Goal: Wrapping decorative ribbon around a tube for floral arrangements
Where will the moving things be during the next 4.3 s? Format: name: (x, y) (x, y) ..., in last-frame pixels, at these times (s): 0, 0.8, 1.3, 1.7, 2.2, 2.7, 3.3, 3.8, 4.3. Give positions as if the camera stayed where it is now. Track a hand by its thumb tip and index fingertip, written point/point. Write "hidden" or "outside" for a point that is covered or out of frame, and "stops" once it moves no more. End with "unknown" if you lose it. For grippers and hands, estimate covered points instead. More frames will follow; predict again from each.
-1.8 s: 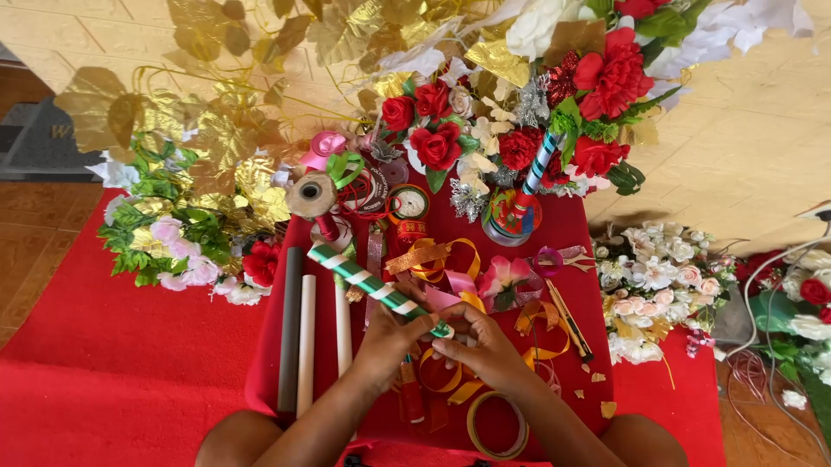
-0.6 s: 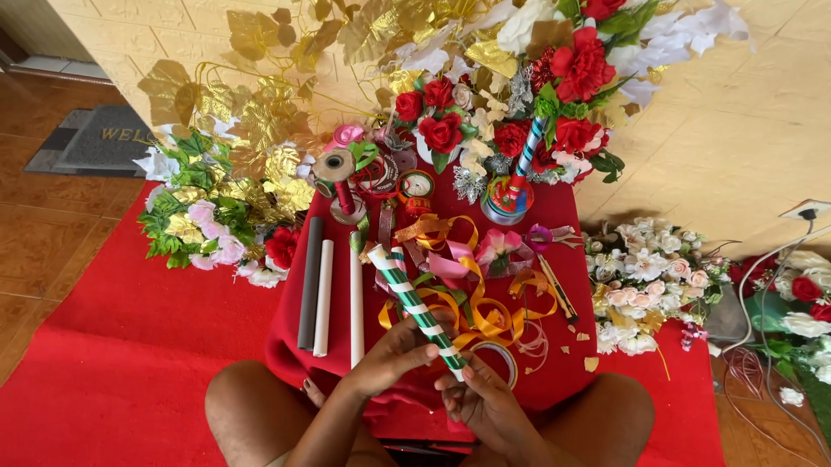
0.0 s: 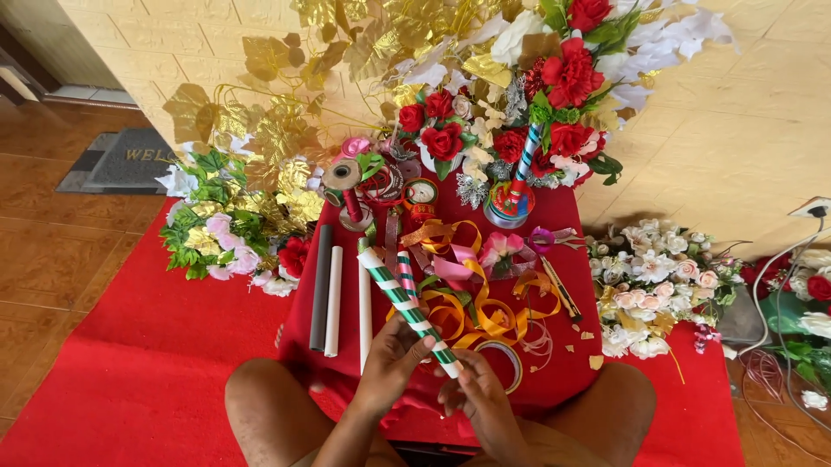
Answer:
white tube wrapped in green ribbon: (410, 313) (407, 295) (418, 297) (413, 298) (414, 297) (410, 312) (407, 308) (404, 304) (401, 303)
left hand: (432, 341)/(430, 316) (432, 317)/(427, 302) (444, 314)/(441, 300) (439, 318)/(434, 296) (442, 315)/(438, 295) (450, 318)/(447, 297) (446, 315)/(444, 295) (441, 309)/(441, 291) (437, 306)/(437, 289)
right hand: (465, 371)/(452, 355) (449, 350)/(451, 341) (462, 344)/(466, 327) (454, 338)/(455, 315) (464, 324)/(460, 319) (473, 316)/(474, 313) (470, 316)/(473, 312) (466, 318)/(470, 313) (464, 316)/(466, 314)

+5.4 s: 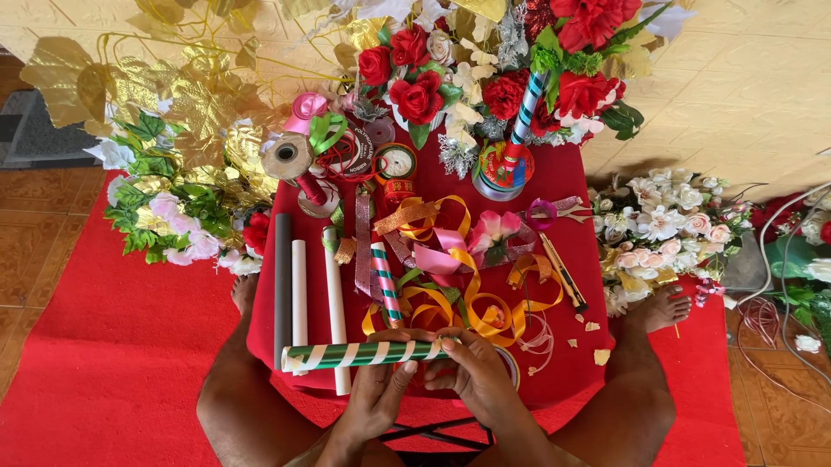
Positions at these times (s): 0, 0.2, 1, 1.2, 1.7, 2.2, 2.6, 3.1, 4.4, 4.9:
white tube wrapped in green ribbon: (365, 354) (367, 358) (372, 345) (372, 345) (356, 335) (355, 337) (357, 340) (360, 340) (374, 332) (369, 329)
left hand: (412, 362)/(414, 340) (415, 363)/(417, 340) (437, 364)/(422, 328) (436, 357)/(421, 330) (415, 345)/(401, 322) (413, 345)/(400, 324) (419, 352)/(405, 326) (420, 349)/(406, 322) (417, 358)/(415, 319) (427, 352)/(427, 337)
right hand: (444, 341)/(436, 338) (445, 340)/(435, 339) (444, 346)/(442, 339) (442, 347)/(442, 340) (428, 353)/(420, 338) (425, 352)/(424, 344) (431, 354)/(429, 346) (443, 362)/(441, 339) (449, 365)/(441, 353) (438, 370)/(437, 353)

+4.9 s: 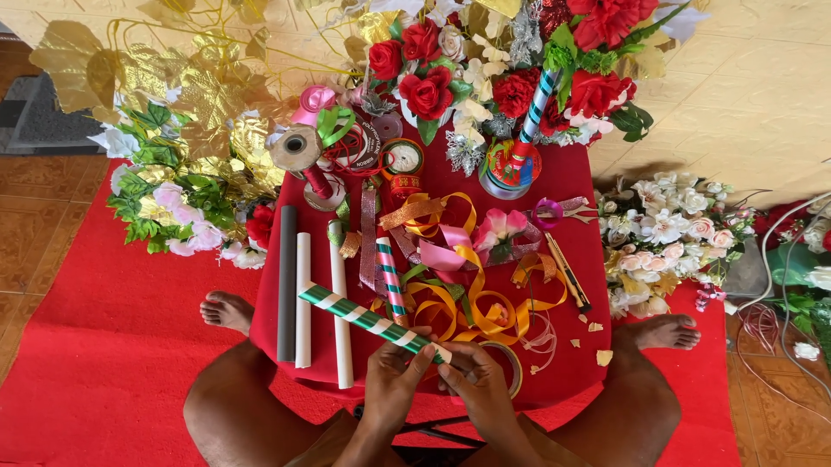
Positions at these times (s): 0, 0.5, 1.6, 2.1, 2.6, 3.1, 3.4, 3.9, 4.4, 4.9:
white tube wrapped in green ribbon: (374, 324) (371, 319) (405, 345) (404, 343) (409, 335) (407, 334) (419, 314) (413, 324) (400, 363) (391, 373)
left hand: (433, 349)/(433, 334) (428, 357)/(431, 335) (385, 336)/(395, 311) (384, 333)/(391, 310) (400, 338)/(389, 313) (395, 333)/(394, 311) (410, 342)/(417, 317) (423, 374)/(426, 347) (384, 395)/(387, 356) (397, 401)/(397, 394)
right hand: (442, 367)/(441, 350) (435, 374)/(437, 351) (459, 401)/(446, 387) (459, 395)/(446, 380) (467, 382)/(446, 379) (466, 386)/(446, 374) (465, 378)/(445, 364) (462, 389)/(446, 386) (462, 422)/(452, 432) (463, 436)/(450, 411)

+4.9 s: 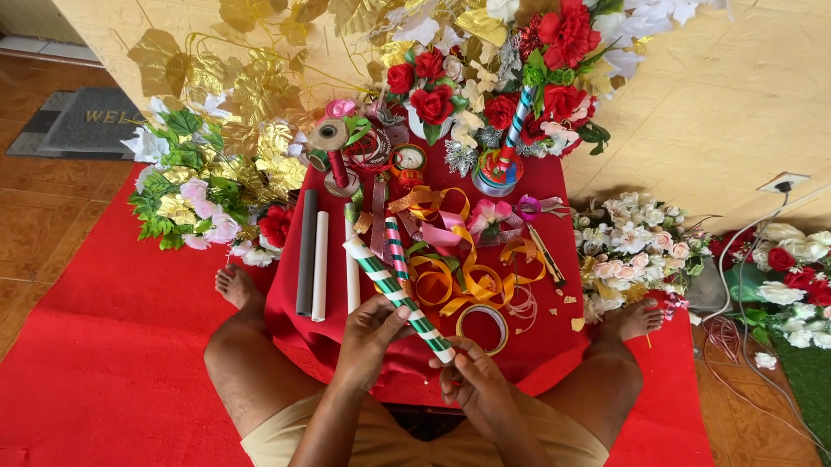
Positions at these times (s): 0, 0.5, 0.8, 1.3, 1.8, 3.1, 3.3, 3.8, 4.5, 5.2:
white tube wrapped in green ribbon: (400, 300) (398, 300) (404, 297) (415, 292) (408, 291) (429, 301) (432, 302) (432, 308) stops
left hand: (407, 312)/(406, 309) (411, 316)/(413, 308) (426, 333)/(422, 309) (428, 329)/(427, 308) (428, 328)/(424, 307) (429, 328)/(434, 312) (431, 328)/(438, 315) (443, 359)/(436, 315) stops
right hand: (457, 357)/(446, 343) (447, 359)/(443, 344) (447, 356)/(437, 348) (453, 357)/(441, 371) (458, 353)/(442, 337) (451, 356)/(446, 351) (452, 356)/(448, 348) (452, 358)/(449, 351) (450, 363)/(448, 354) (453, 369)/(456, 365)

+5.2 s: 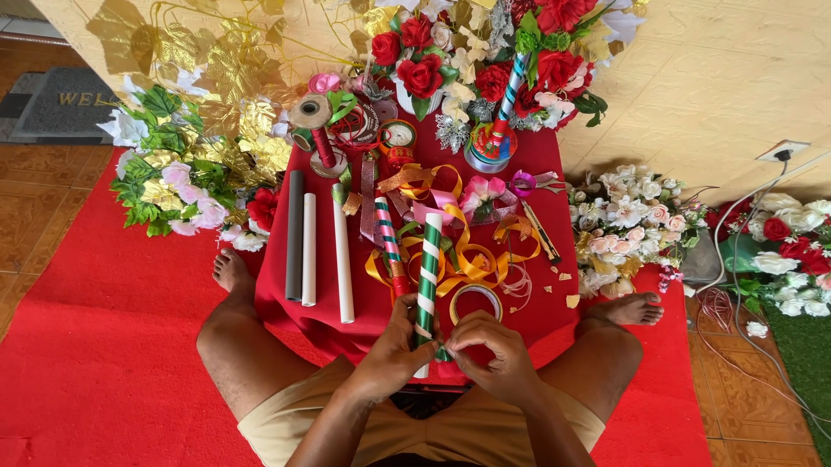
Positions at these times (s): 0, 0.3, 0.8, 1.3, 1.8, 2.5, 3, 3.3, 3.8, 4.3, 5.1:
white tube wrapped in green ribbon: (427, 296) (427, 295) (423, 292) (394, 295) (387, 294) (395, 288) (389, 287) (392, 286) (398, 287) (390, 297) (378, 316)
left hand: (440, 345)/(433, 302) (439, 346)/(431, 301) (436, 341)/(428, 303) (410, 342)/(401, 307) (403, 337)/(394, 302) (421, 335)/(401, 300) (400, 313)/(398, 299) (406, 316)/(397, 296) (405, 314)/(405, 304) (414, 327)/(399, 308) (413, 332)/(411, 313)
right hand: (447, 354)/(449, 351) (449, 355)/(455, 354) (457, 354)/(466, 353) (530, 295)/(530, 292) (549, 295)/(549, 285) (432, 337)/(433, 335) (432, 338)/(430, 344) (431, 335)/(433, 342) (428, 335)/(428, 342) (440, 329)/(436, 335) (450, 322)/(450, 323)

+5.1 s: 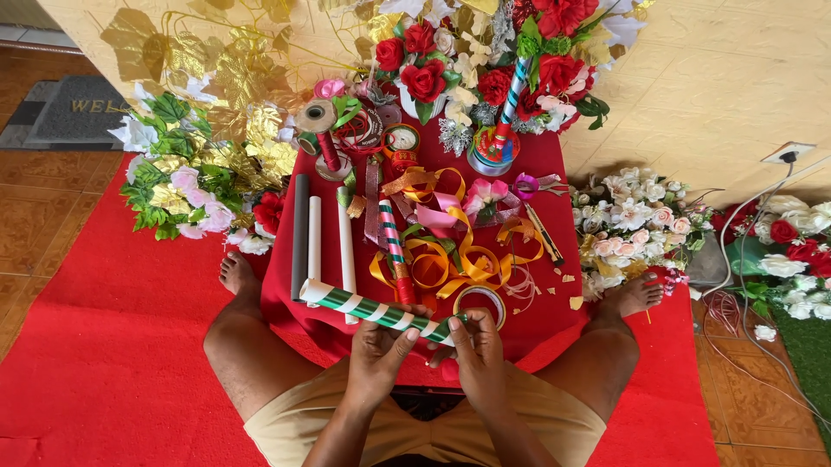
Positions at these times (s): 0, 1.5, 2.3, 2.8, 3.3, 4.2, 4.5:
white tube wrapped in green ribbon: (382, 315) (376, 322) (377, 321) (380, 313) (377, 314) (377, 296) (371, 297)
left hand: (416, 331)/(415, 313) (421, 344)/(420, 318) (415, 339)/(411, 298) (431, 349)/(414, 306) (440, 341)/(418, 306) (428, 343)/(421, 314) (430, 345)/(422, 311)
right hand: (453, 321)/(453, 323) (450, 327)/(457, 327) (451, 323)/(452, 326) (455, 321)/(455, 324) (453, 330)/(458, 330) (443, 354)/(440, 337) (439, 356)/(443, 330)

